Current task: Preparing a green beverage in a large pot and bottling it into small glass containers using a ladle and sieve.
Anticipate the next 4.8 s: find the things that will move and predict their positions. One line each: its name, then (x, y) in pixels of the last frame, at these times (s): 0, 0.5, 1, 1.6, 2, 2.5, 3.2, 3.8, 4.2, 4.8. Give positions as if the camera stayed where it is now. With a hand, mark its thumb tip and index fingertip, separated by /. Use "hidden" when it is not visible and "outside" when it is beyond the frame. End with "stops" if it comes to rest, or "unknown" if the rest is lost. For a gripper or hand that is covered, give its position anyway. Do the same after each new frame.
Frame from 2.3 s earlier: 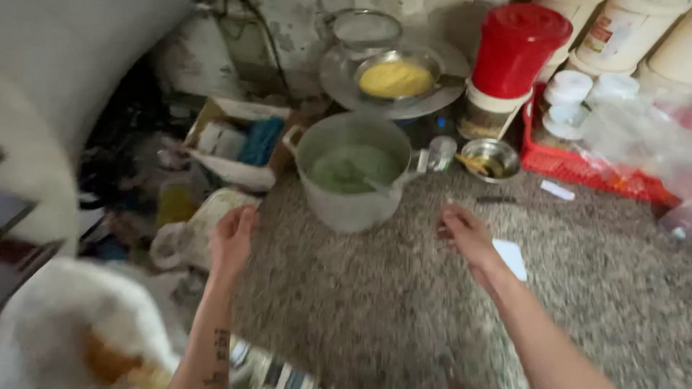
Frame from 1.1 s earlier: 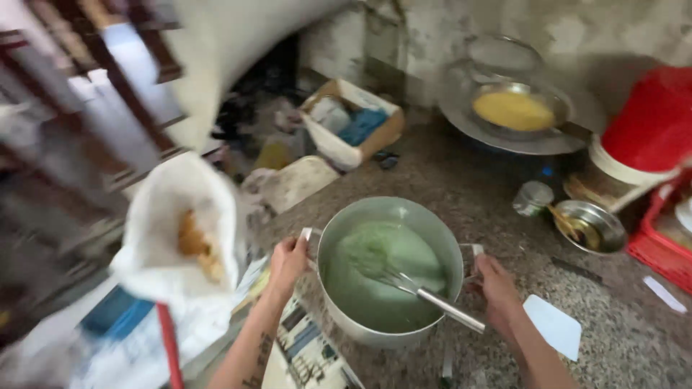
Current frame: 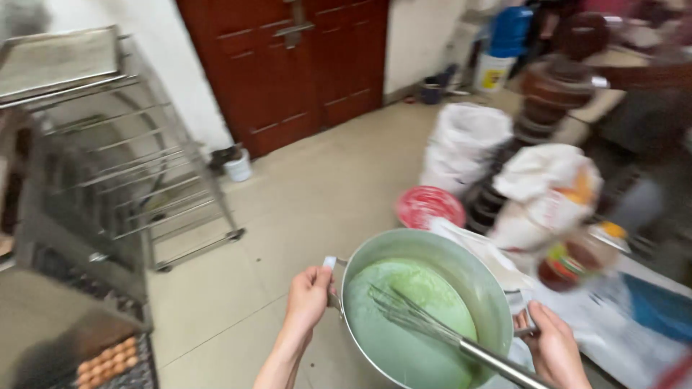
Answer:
large metal pot with whisk inside: (426, 311) (329, 178) (355, 91) (447, 34) (505, 17) (576, 1) outside outside outside outside
left hand: (327, 269)/(334, 284) (249, 172)/(258, 183) (308, 72)/(308, 82) (415, 21)/(414, 30) outside/(483, 6) outside outside outside outside outside
right hand: (535, 301)/(525, 314) (397, 158)/(393, 168) (421, 97)/(414, 102) (500, 46)/(492, 51) (554, 37)/(548, 40) (629, 11)/(621, 16) outside outside outside outside

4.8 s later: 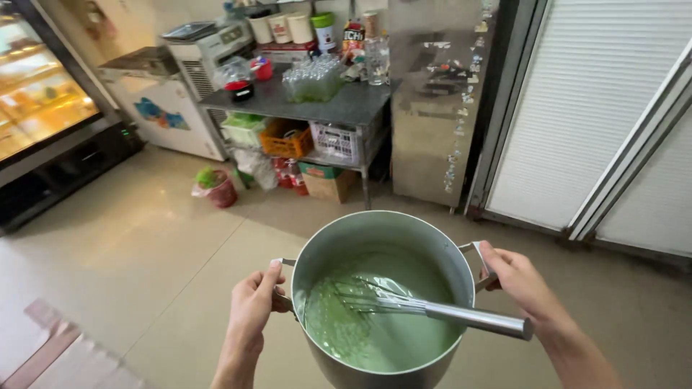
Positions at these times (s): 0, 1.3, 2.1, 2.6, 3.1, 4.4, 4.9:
large metal pot with whisk inside: (383, 296) (354, 107) (363, 91) (362, 88) (357, 78) hidden hidden
left hand: (275, 262)/(283, 283) (319, 94)/(318, 102) (348, 68)/(348, 70) (340, 70)/(341, 63) (330, 75)/(329, 68) (410, 320)/(458, 348) outside
right hand: (482, 244)/(486, 273) (399, 99)/(398, 111) (393, 102)/(389, 115) (375, 98)/(371, 110) (362, 97)/(359, 102) (430, 354)/(470, 385) outside

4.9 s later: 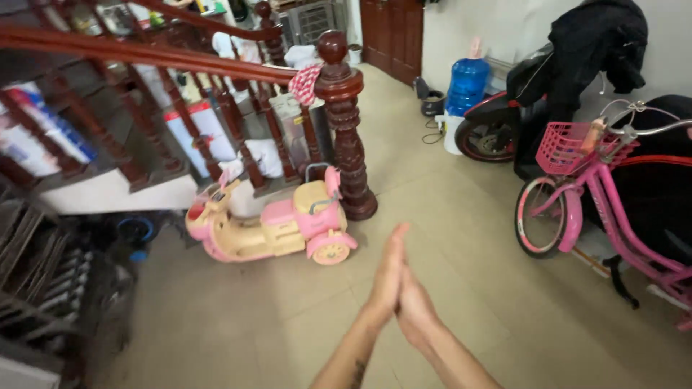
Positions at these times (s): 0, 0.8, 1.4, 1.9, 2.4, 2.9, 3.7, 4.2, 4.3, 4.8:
pink plastic mug: (475, 48) (475, 48) (475, 48) (475, 48) (478, 56) (491, 49) (462, 34) (484, 54) (490, 55) (490, 42)
left hand: (400, 246)/(404, 226) (406, 132)/(404, 141) (401, 80)/(399, 89) (418, 34)/(418, 39) (419, 43)/(419, 47) (439, 42)/(441, 44) (460, 41)/(459, 37) (471, 50)/(473, 46) (476, 52)/(480, 48) (468, 57)/(469, 57)
right hand: (404, 261)/(396, 254) (479, 114)/(474, 120) (497, 71)/(494, 74) (482, 53)/(481, 57) (476, 58)/(476, 67) (494, 56)/(487, 63) (470, 35)/(474, 26) (490, 56)/(487, 62) (491, 57)/(489, 64) (481, 49)/(483, 50)

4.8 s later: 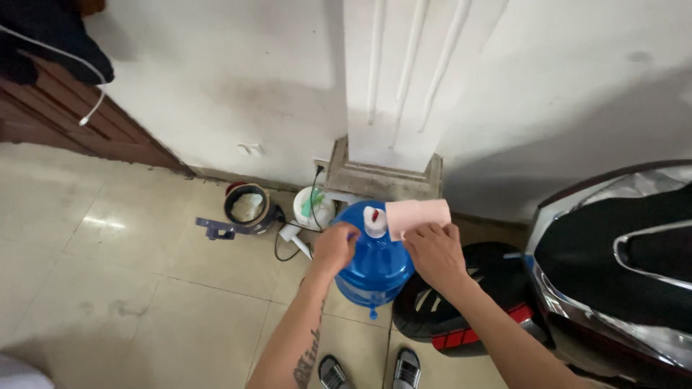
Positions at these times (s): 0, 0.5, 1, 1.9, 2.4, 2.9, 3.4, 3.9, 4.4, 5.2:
pink plastic mug: (417, 218) (379, 220) (377, 232) stops
left hand: (355, 234)/(356, 228) (339, 254)/(337, 244) (383, 245)/(391, 227) (122, 268)/(115, 236) outside outside outside outside outside outside
right hand: (407, 243)/(408, 238) (368, 261)/(365, 252) (397, 219)/(386, 210) (146, 190)/(117, 204) (11, 133)/(8, 142) outside outside outside outside outside

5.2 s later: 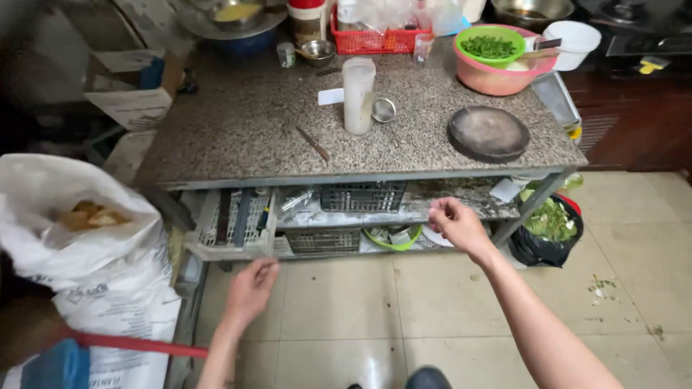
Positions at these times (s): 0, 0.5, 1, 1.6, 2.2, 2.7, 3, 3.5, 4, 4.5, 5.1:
tall translucent plastic cup: (358, 96) (358, 96) (347, 121) outside hidden hidden hidden hidden hidden hidden hidden
small metal sieve: (384, 110) (385, 103) (380, 104) (266, 366) outside hidden hidden hidden hidden hidden hidden
left hand: (276, 272)/(274, 265) (355, 132)/(344, 119) (356, 115)/(347, 111) outside unknown
right hand: (433, 215)/(432, 210) (385, 139)/(394, 143) (389, 142)/(390, 141) (293, 348)/(271, 342) outside unknown

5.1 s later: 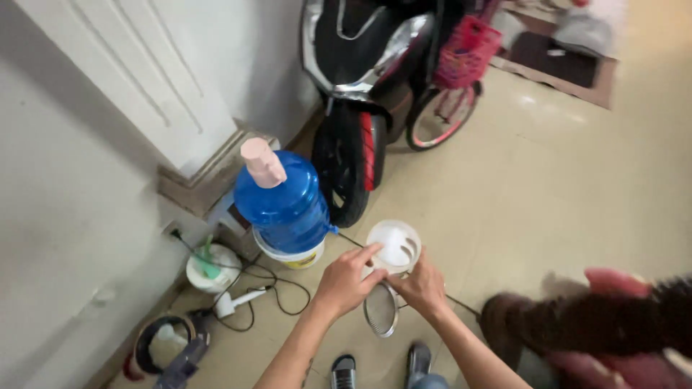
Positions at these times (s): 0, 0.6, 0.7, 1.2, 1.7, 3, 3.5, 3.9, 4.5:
tall translucent plastic cup: (393, 249) (375, 243) (364, 244) (338, 233) (335, 231) stops
small metal sieve: (381, 309) (378, 277) (369, 276) (343, 264) (339, 259) stops
left hand: (385, 273)/(381, 246) (336, 230)/(330, 232) (336, 227)/(328, 231) (331, 212)/(328, 220) (329, 208)/(325, 215) (329, 209)/(325, 216) (329, 210)/(325, 216) stops
right hand: (383, 272)/(411, 239) (373, 259)/(386, 230) (364, 260)/(374, 232) (337, 250)/(345, 223) (336, 247)/(344, 219) stops

